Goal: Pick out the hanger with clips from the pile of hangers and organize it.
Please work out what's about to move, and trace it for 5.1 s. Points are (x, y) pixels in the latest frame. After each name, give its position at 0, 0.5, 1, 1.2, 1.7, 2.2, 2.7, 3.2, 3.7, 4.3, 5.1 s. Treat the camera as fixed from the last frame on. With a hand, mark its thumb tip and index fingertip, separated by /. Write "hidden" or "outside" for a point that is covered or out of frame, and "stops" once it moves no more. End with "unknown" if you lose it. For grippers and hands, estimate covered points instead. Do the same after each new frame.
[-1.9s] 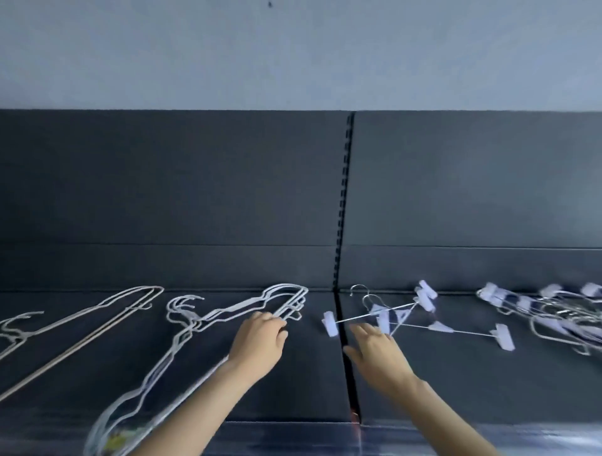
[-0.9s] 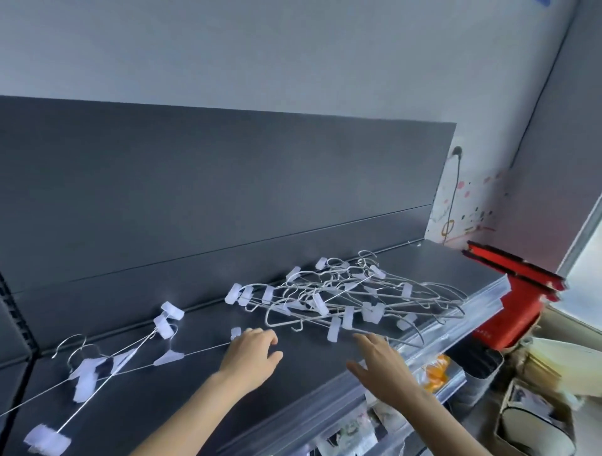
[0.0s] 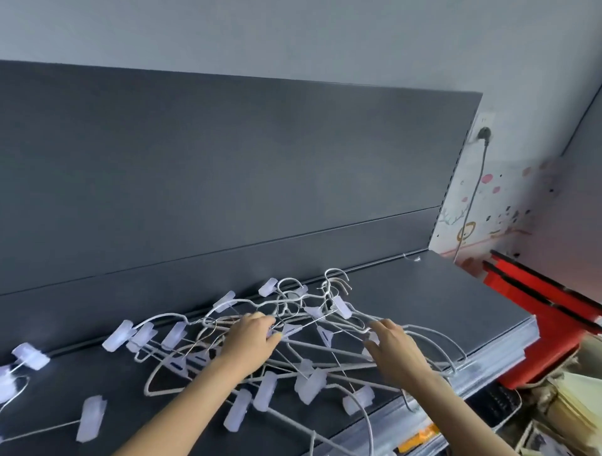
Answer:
white wire hanger: (325, 343) (322, 331) (315, 329) (313, 312) (303, 307) (301, 312) (302, 317) (294, 314) (291, 301) (280, 322) (252, 361)
metal hanger with clips: (287, 330) (272, 323) (250, 340) (254, 341) (124, 364) (90, 378) (19, 410) stops
metal hanger with clips: (176, 364) (176, 364) (176, 364) (176, 364) (176, 364) (176, 364) (178, 369) (164, 386) (120, 389) (54, 413) (54, 413)
left hand: (279, 326)/(274, 325) (260, 324)/(266, 328) (234, 344)/(233, 356) (242, 343)/(254, 341) (105, 382)/(115, 371) (78, 394)/(93, 372) (182, 357)/(174, 354) (174, 367)/(173, 364) (137, 357)/(134, 370) (127, 345)/(136, 321) (193, 343)/(211, 335)
right hand: (362, 333)/(364, 318) (355, 310)/(350, 311) (351, 305)/(356, 318) (343, 287)/(345, 296) (332, 280)/(337, 287) (329, 286)/(333, 298) (314, 276)/(319, 292) (306, 268)/(306, 283) (307, 262)/(302, 276) (297, 281)/(294, 296) (341, 330)/(341, 332)

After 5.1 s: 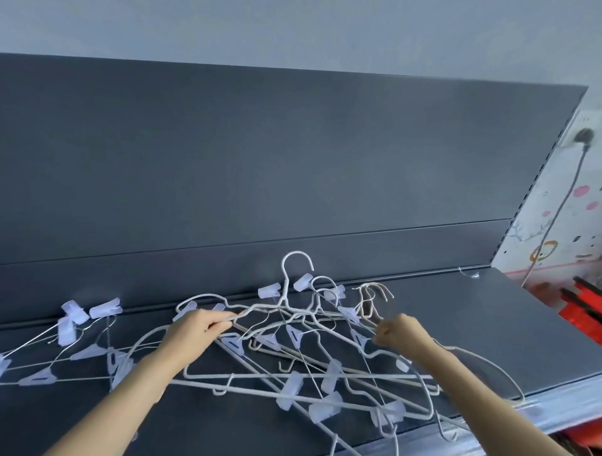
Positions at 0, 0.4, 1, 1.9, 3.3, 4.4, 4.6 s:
white wire hanger: (282, 353) (291, 354) (321, 347) (294, 336) (201, 328) (137, 360) (122, 394)
white wire hanger: (315, 353) (315, 353) (315, 353) (340, 325) (321, 308) stops
metal hanger with clips: (350, 315) (363, 284) (417, 305) hidden hidden hidden hidden
left hand: (230, 325)/(246, 320) (239, 323)/(247, 320) (276, 318)/(275, 327) (241, 296)/(247, 299) (142, 315)/(152, 301) (69, 348)/(93, 327) (127, 305)/(140, 292)
right hand: (376, 339)/(376, 340) (398, 308)/(396, 311) (415, 326)/(412, 325) (401, 303)/(398, 303) (386, 296)/(382, 302) (383, 302)/(380, 302) (381, 299)/(380, 297)

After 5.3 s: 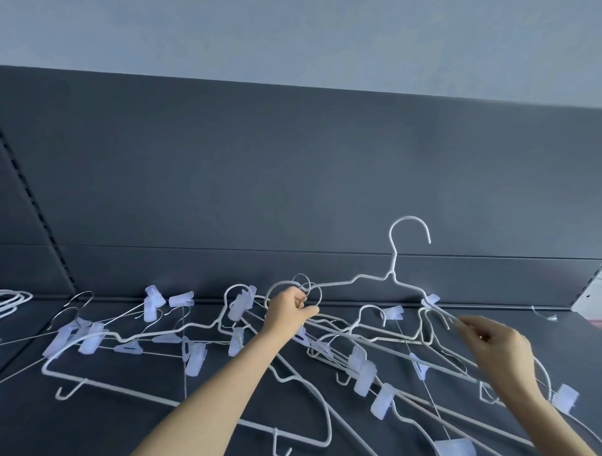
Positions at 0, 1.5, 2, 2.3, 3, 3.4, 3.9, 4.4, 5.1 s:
white wire hanger: (198, 371) (198, 371) (198, 371) (198, 371) (198, 371) (198, 371) (198, 371) (201, 381) (100, 341)
white wire hanger: (386, 322) (420, 327) (420, 321) (410, 326) (453, 302) (395, 300) (229, 366) (216, 377) (123, 329)
metal hanger with clips: (297, 329) (321, 313) (330, 302) (334, 301) (306, 322) stops
left hand: (315, 305)/(305, 299) (300, 298)/(302, 303) (321, 293)/(323, 298) (324, 294)/(329, 310) (298, 314)/(300, 328) (258, 316)/(260, 330) (97, 286)/(108, 289) (184, 323)/(179, 334) outside/(17, 301)
right hand: (458, 323)/(453, 325) (484, 335)/(480, 338) (478, 334)/(474, 338) (466, 337)/(462, 338) (528, 318)/(523, 318) (465, 321)/(462, 326) (297, 350)/(291, 358) (268, 371)/(266, 376) (188, 302)/(189, 315)

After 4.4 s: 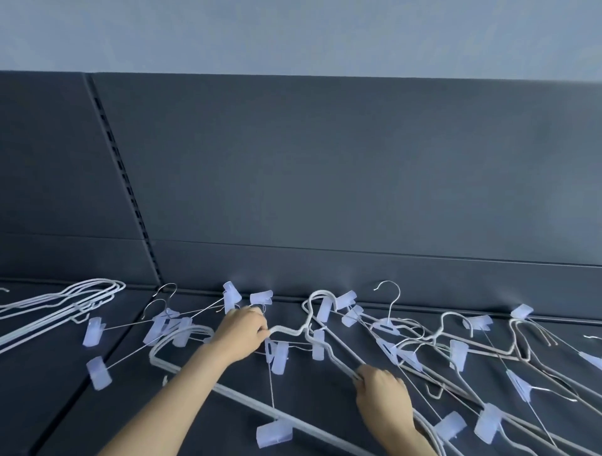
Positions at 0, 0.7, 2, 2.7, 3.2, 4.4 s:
white wire hanger: (292, 381) (213, 337) outside outside hidden hidden
white wire hanger: (296, 376) (221, 325) outside outside hidden hidden
left hand: (267, 321)/(262, 331) (141, 424)/(148, 297) outside (166, 343)/(179, 327) (354, 402)/(356, 373) (448, 338)/(446, 332)
right hand: (357, 377)/(356, 383) (285, 303)/(291, 317) (61, 328)/(64, 332) (256, 376)/(271, 354) outside/(481, 444) (578, 409)/(592, 399)

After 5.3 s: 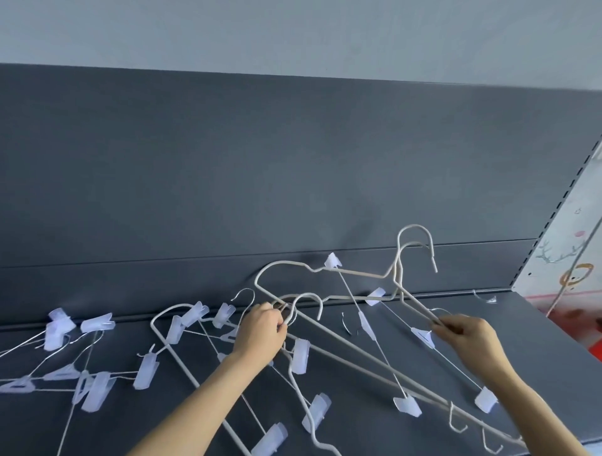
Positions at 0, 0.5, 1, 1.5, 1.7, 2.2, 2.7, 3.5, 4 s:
metal hanger with clips: (273, 362) (273, 362) (305, 347) (277, 357) stops
metal hanger with clips: (367, 325) (402, 325) (392, 326) (403, 322) (390, 310) (359, 317) (351, 342) (357, 347) (362, 342)
pair of beige wire hangers: (386, 329) (426, 332) (420, 332) (445, 329) (440, 318) (411, 311) (403, 311) (389, 311) (398, 301)
white wire hanger: (249, 381) (217, 385) (209, 389) stops
left hand: (283, 314)/(280, 321) (255, 331)/(253, 336) (301, 332)/(304, 347) (291, 348)/(290, 348) (300, 321)/(302, 325) (310, 265)/(310, 247) (332, 242)/(323, 242) (346, 326)/(340, 345) (353, 322)/(360, 331)
right hand: (433, 329)/(439, 339) (471, 331)/(469, 330) (462, 336)/(456, 335) (492, 331)/(489, 334) (488, 322)/(487, 323) (458, 318)/(456, 319) (456, 313)/(456, 328) (433, 322)/(429, 324) (444, 310)/(443, 310)

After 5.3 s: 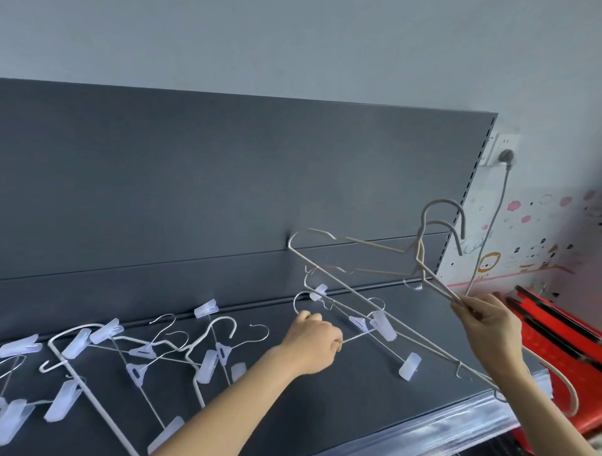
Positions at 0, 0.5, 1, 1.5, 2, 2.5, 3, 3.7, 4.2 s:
metal hanger with clips: (334, 343) (306, 361) (305, 360) hidden hidden hidden hidden hidden hidden
pair of beige wire hangers: (409, 306) (403, 300) (318, 283) outside hidden hidden hidden hidden hidden
left hand: (330, 330)/(337, 343) (313, 340)/(320, 334) (243, 271)/(225, 235) outside unknown
right hand: (453, 303)/(451, 302) (442, 303)/(438, 304) (360, 274)/(363, 286) (83, 364)/(83, 381) outside outside outside outside outside

